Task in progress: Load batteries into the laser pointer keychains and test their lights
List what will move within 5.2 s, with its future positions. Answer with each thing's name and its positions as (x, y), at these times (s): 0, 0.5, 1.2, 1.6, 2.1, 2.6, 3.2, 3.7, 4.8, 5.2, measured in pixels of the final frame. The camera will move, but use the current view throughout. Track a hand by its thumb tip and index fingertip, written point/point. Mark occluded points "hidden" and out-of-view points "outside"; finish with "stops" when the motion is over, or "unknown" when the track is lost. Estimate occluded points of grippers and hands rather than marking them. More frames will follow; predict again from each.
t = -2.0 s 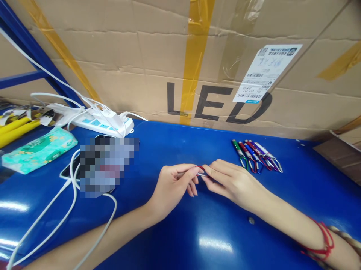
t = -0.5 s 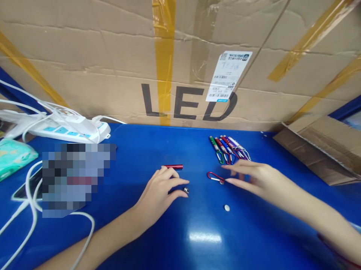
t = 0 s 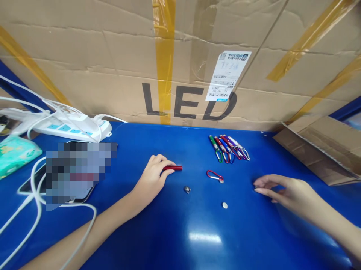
red laser pointer body: (173, 168) (181, 176) (178, 172) (174, 167) (181, 177) (183, 182) (182, 182) (184, 184) (181, 180) (180, 180)
silver button battery: (225, 205) (225, 205) (225, 205) (225, 205) (225, 205) (225, 205) (225, 205) hidden (192, 173) hidden
silver button battery: (256, 186) (238, 190) (201, 197) (201, 197) (221, 194) (201, 171) (186, 182) hidden hidden hidden
left hand: (172, 166)/(176, 166) (180, 177)/(186, 177) (178, 175)/(182, 170) (175, 171)/(176, 166) (183, 180)/(185, 176) (186, 185)/(189, 182) (184, 182)/(189, 182) (185, 184)/(190, 185) (186, 182)/(188, 180) (184, 181)/(186, 180)
right hand: (253, 188)/(253, 188) (220, 173)/(221, 176) (191, 163)/(187, 160) (227, 207)/(219, 185) (221, 195)/(217, 192) (208, 176)/(201, 169) (190, 175)/(188, 164) (194, 185)/(194, 186) (200, 178)/(192, 175) (197, 184)/(190, 180)

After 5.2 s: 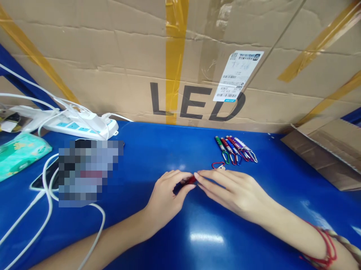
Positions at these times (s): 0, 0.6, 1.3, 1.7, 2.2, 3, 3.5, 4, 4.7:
red laser pointer body: (189, 181) (189, 177) (191, 180) (192, 181) (175, 163) (187, 173) (190, 177) (179, 166) (177, 169)
small metal end cap: (189, 186) (189, 186) (189, 186) (189, 186) (189, 186) (194, 164) (199, 174) (195, 228) (192, 173)
silver button battery: (222, 168) (218, 168) (198, 173) hidden hidden hidden hidden hidden hidden
left hand: (192, 182)/(195, 181) (192, 181)/(196, 177) (194, 184)/(197, 179) (194, 183)/(197, 180) (179, 166)/(182, 161) (187, 174)/(194, 173) (186, 178)/(195, 176) (180, 168)/(184, 168) (182, 167)/(184, 172)
right hand: (208, 186)/(199, 181) (222, 169)/(218, 170) (211, 182)/(204, 180) (212, 184)/(201, 178) (197, 186)/(187, 180) (196, 165)/(194, 163) (199, 172)/(201, 177) (194, 170)/(194, 170) (190, 179)/(188, 175)

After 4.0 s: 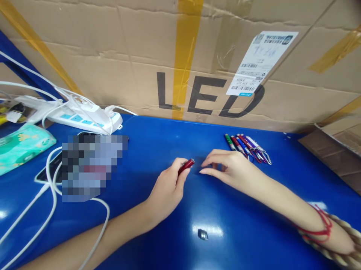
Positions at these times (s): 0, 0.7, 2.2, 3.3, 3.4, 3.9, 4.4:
red laser pointer body: (186, 166) (184, 169) (195, 178) (195, 179) (195, 177) (185, 166) (180, 165)
red carabiner clip: (216, 158) (216, 158) (216, 158) (216, 158) (215, 159) (210, 159) (207, 166)
small metal end cap: (202, 235) (200, 174) (204, 175) (204, 178) (204, 177) (188, 162) hidden
left hand: (187, 168)/(191, 168) (190, 168)/(192, 173) (196, 179)/(202, 178) (200, 180)/(203, 181) (198, 179)/(202, 179) (187, 165)/(186, 180) (183, 161)/(185, 178)
right hand: (202, 171)/(203, 171) (198, 180)/(196, 176) (207, 171)/(204, 175) (204, 180)/(207, 182) (206, 179)/(209, 177) (218, 160)/(208, 161) (202, 171)/(206, 165)

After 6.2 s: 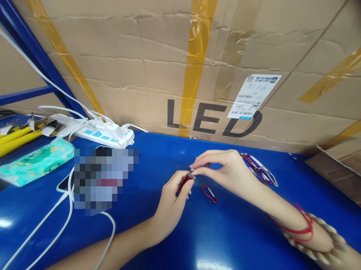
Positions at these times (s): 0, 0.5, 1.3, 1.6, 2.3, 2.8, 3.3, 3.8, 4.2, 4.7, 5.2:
red laser pointer body: (186, 179) (182, 180) (184, 178) (184, 179) (185, 180) (186, 180) (186, 180) (188, 181) (183, 175) (175, 172) (177, 172)
left hand: (191, 179)/(194, 180) (189, 178)/(193, 178) (191, 180)/(192, 180) (192, 181)/(193, 176) (191, 181)/(192, 181) (191, 182)/(191, 180) (192, 182)/(193, 183) (193, 184)/(195, 184) (188, 175)/(190, 176) (180, 169)/(183, 180) (180, 170)/(185, 176)
right hand: (192, 169)/(191, 170) (193, 179)/(188, 182) (193, 167)/(197, 165) (192, 180)/(187, 181) (193, 140)/(191, 138) (188, 140)/(190, 140) (185, 149)/(184, 146) (182, 155)/(184, 155) (183, 166)/(183, 165) (179, 166)/(180, 170) (182, 171)/(182, 173)

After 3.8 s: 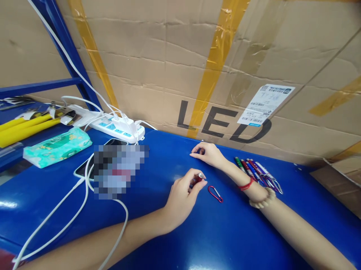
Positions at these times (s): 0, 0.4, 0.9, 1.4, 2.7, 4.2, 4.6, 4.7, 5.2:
red laser pointer body: (199, 178) (194, 172) (187, 168) (188, 169) (189, 172) (200, 181) (202, 186) (204, 188) (208, 195)
small metal end cap: hidden hidden hidden hidden hidden (218, 179) (216, 182) (217, 185) (216, 192)
left hand: (203, 181)/(204, 181) (198, 173)/(200, 173) (191, 166)/(193, 176) (191, 167)/(195, 174) (196, 169)/(200, 172) (207, 182)/(210, 182) (210, 186)/(214, 187) (210, 188)/(215, 188) (212, 196)/(215, 195)
right hand: (191, 155)/(192, 154) (194, 164)/(194, 163) (193, 162)/(193, 167) (196, 167)/(195, 170) (203, 153)/(199, 149) (220, 179)/(214, 169) (219, 183)/(212, 171) (219, 186)/(214, 182) (213, 194)/(219, 197)

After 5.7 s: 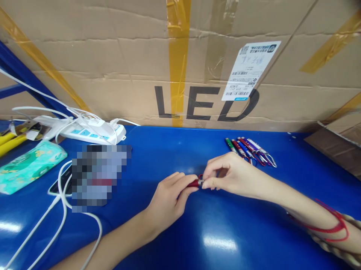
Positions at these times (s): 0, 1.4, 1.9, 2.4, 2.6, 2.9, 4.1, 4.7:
red laser pointer body: (193, 184) (187, 179) (188, 182) (190, 183) (183, 178) (184, 181) (187, 180) (187, 179)
small metal end cap: (200, 183) (197, 175) (199, 178) (200, 180) (193, 174) (193, 178) (195, 177) (192, 176)
left hand: (195, 184)/(199, 184) (192, 180)/(198, 175) (193, 183)/(199, 177) (192, 182)/(200, 176) (188, 179)/(196, 172) (187, 179)/(197, 176) (190, 181)/(193, 180) (187, 180)/(191, 181)

